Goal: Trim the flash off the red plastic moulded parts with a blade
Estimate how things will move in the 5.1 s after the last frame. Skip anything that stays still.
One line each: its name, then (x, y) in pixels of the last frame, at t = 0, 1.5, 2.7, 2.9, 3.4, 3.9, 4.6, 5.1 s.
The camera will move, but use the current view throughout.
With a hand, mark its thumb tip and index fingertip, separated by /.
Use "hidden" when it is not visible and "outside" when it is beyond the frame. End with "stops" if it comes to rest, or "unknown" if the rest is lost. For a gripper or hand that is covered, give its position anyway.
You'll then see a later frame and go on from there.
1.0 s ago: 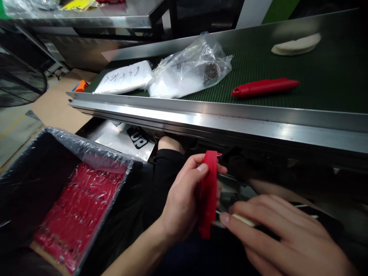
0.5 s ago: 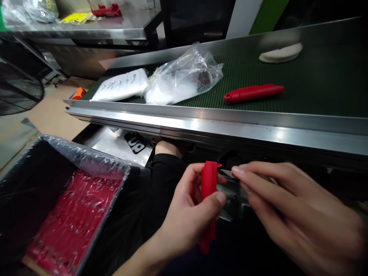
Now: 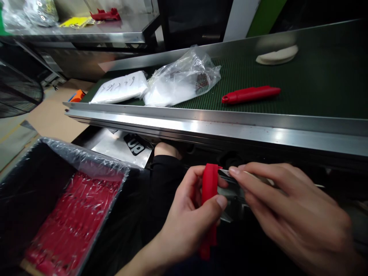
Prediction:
red plastic moulded part: (209, 211) (210, 224) (212, 263) (200, 246) (190, 184) (189, 179) stops
trimming blade with cream handle: (266, 181) (275, 185) (299, 173) (283, 188) (249, 218) (240, 216) (229, 213) (225, 217)
left hand: (228, 193)/(221, 179) (233, 233)/(239, 209) (208, 226)/(258, 263) (205, 209)/(250, 237) (183, 157)/(203, 152) (178, 150)/(198, 145) (179, 151)/(198, 147) (178, 152)/(196, 148)
right hand: (249, 187)/(230, 173) (257, 186)/(242, 171) (276, 189)/(270, 176) unknown

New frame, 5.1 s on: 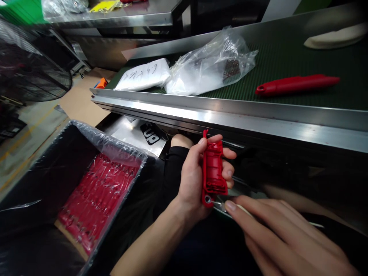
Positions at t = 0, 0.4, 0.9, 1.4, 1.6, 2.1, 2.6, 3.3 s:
red plastic moulded part: (213, 170) (214, 169) (209, 164) (194, 176) (195, 176) (203, 176) (190, 168) (223, 183)
trimming blade with cream handle: (253, 214) (252, 214) (280, 200) outside outside (311, 100) stops
left hand: (205, 141)/(225, 138) (204, 140)/(224, 138) (200, 136)/(216, 133) (195, 153)/(199, 151) (197, 155)/(200, 153) (206, 162)/(210, 163) (193, 162)/(197, 159) (219, 190)/(218, 162)
right hand: (254, 224)/(228, 210) (253, 223)/(228, 211) (277, 205)/(251, 189) (362, 86)/(335, 78) (351, 83)/(325, 84) (234, 67)/(231, 73) (204, 67)/(212, 80) (221, 184)/(221, 188)

